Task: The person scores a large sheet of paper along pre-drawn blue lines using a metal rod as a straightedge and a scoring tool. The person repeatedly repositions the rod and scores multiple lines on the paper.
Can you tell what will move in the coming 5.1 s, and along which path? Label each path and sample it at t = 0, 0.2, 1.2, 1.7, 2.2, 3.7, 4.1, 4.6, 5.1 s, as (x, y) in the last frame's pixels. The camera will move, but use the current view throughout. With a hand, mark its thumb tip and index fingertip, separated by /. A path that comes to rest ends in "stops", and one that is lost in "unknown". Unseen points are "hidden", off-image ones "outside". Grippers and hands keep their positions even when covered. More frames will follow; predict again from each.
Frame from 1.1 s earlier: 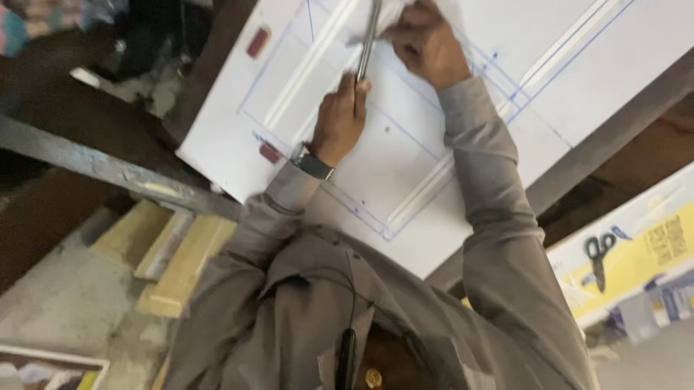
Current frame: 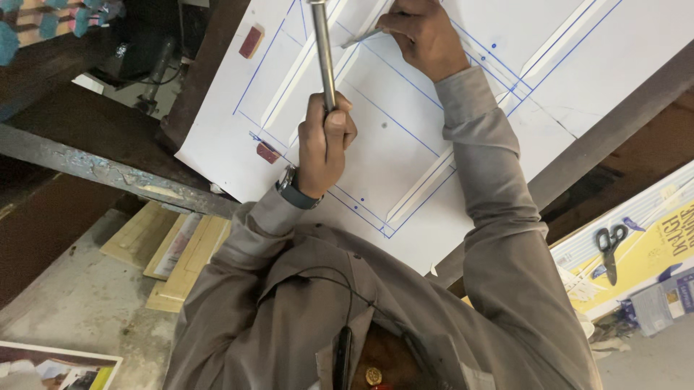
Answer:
metal rod with a flat head: (324, 54) (352, 61) (337, 102) (340, 103) (337, 107) (317, 100) (343, 86) (333, 89) (312, 144)
flat metal scoring tool: (363, 36) (364, 42) (371, 32) (379, 33) (377, 25) (352, 75) (353, 73) (355, 66) hidden
left hand: (335, 115)/(343, 115) (355, 85)/(356, 91) (348, 136)/(354, 144) (350, 138)/(354, 144) (353, 139)/(356, 142) (325, 136)/(334, 143) (344, 121)/(347, 117) (340, 132)/(344, 134) (321, 177)/(324, 183)
right hand: (386, 26)/(384, 24) (388, 30)/(381, 26) (403, 20)/(387, 16) (420, 26)/(394, 21) (406, 22)/(400, 18) (376, 65)/(367, 63) (380, 63)/(368, 60) (384, 59)/(371, 57) (525, 128)/(524, 126)

